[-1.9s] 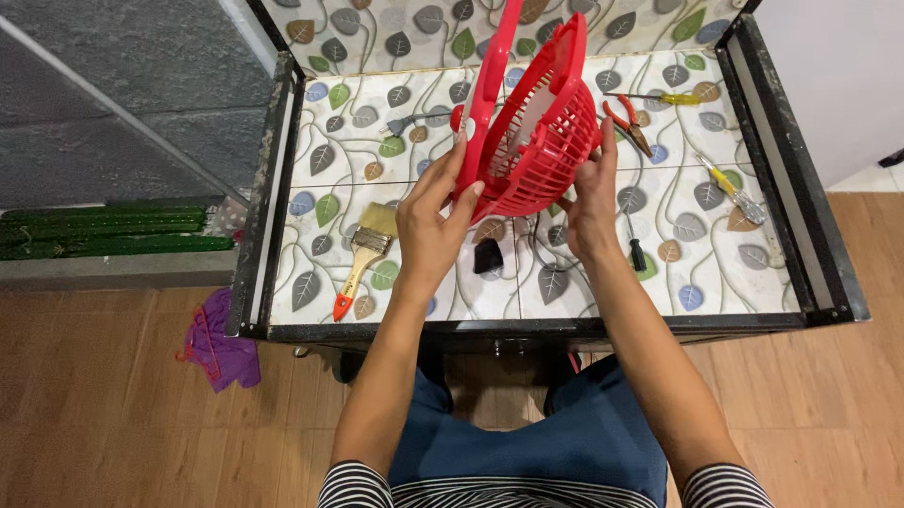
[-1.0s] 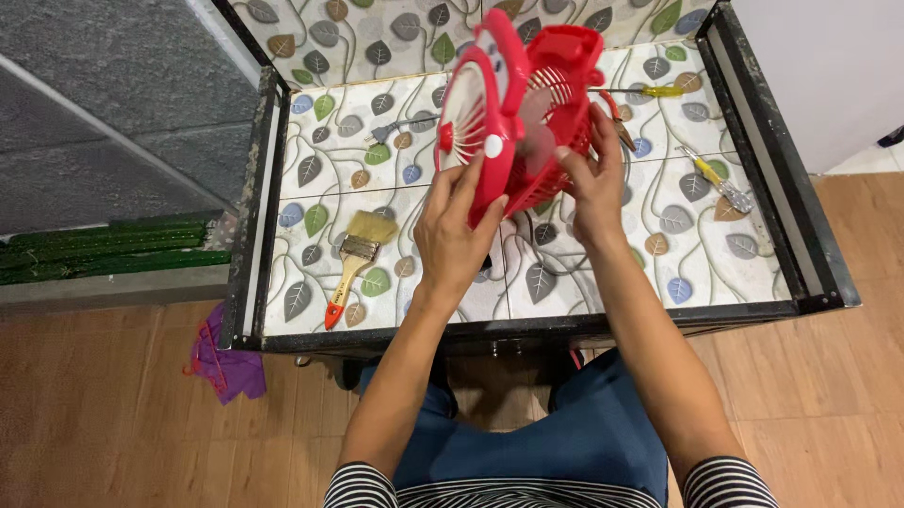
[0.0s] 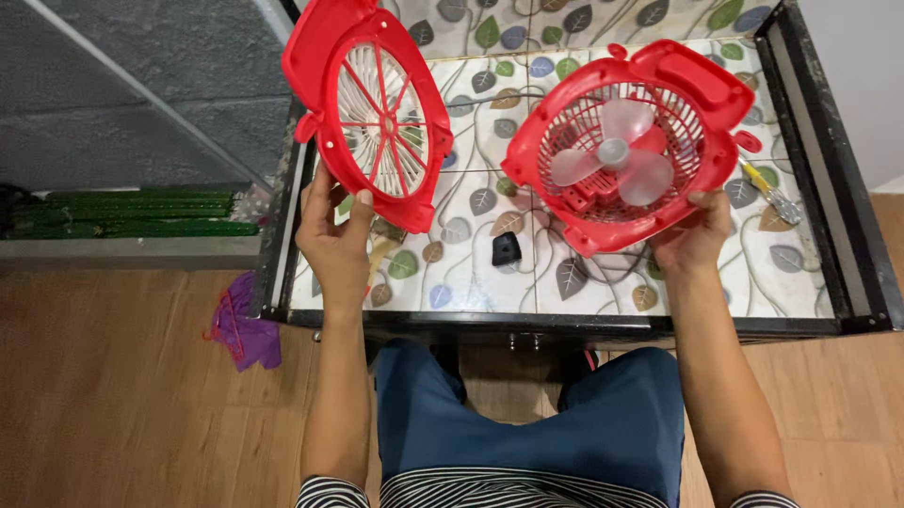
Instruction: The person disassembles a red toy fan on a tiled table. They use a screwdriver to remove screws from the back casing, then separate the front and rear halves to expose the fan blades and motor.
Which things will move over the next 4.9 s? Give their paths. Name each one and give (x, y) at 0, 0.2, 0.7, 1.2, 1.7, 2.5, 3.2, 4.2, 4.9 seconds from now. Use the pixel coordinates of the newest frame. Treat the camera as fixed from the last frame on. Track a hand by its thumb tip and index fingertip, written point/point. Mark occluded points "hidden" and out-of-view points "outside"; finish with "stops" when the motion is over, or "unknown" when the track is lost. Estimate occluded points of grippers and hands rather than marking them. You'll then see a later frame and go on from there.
red fan front cover with white grille: (376, 116) (376, 120) (390, 112) (420, 121) (396, 157) (346, 197) (324, 142) (426, 151) (420, 163)
left hand: (370, 193)/(329, 154) (365, 197)/(328, 161) (388, 193)/(352, 153) (415, 202)/(383, 160) (381, 225)/(349, 194) (312, 266)/(299, 246) (290, 221)/(272, 200) (391, 217)/(385, 202) (384, 229)/(374, 211)
right hand: (692, 193)/(680, 154) (697, 193)/(683, 156) (701, 190)/(685, 156) (706, 181)/(682, 141) (703, 175)/(678, 145) (709, 178)/(685, 143) (705, 178)/(686, 155) (603, 260)/(601, 249) (552, 265)/(554, 254)

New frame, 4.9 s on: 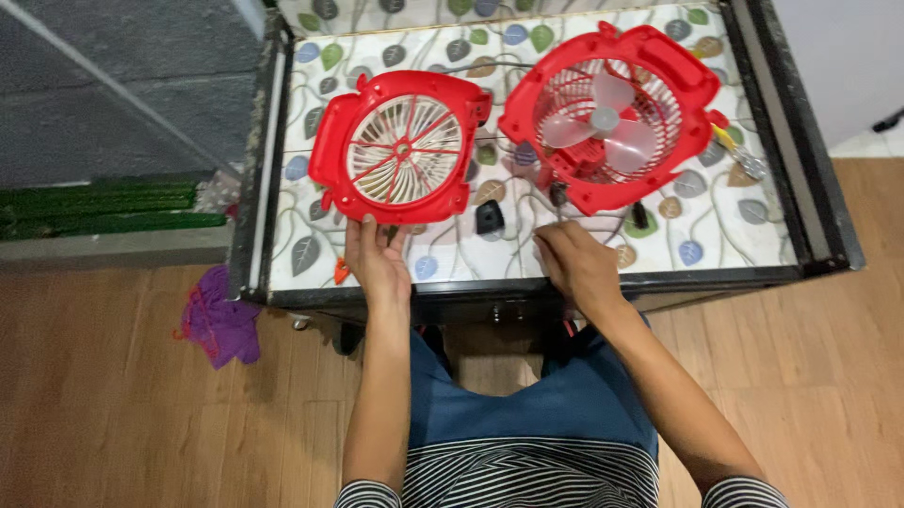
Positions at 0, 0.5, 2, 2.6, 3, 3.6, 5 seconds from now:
red fan front cover with white grille: (403, 148) (424, 154) (415, 158) (372, 181) (355, 175) (367, 155) (367, 155)
red fan rear housing with blades: (610, 119) (610, 119) (600, 120) (553, 115) (498, 111) (463, 125) (426, 155)
left hand: (370, 218)/(358, 200) (377, 213)/(366, 195) (445, 245)/(429, 227) (378, 259)/(345, 247) (350, 253)/(326, 240) (461, 235)/(439, 192) (418, 246)/(403, 235)
right hand: (540, 245)/(541, 233) (695, 228)/(701, 225) (680, 127)/(674, 119) (633, 115)/(626, 103) (560, 120)/(567, 101) (442, 189)/(489, 137) (492, 180)/(486, 170)

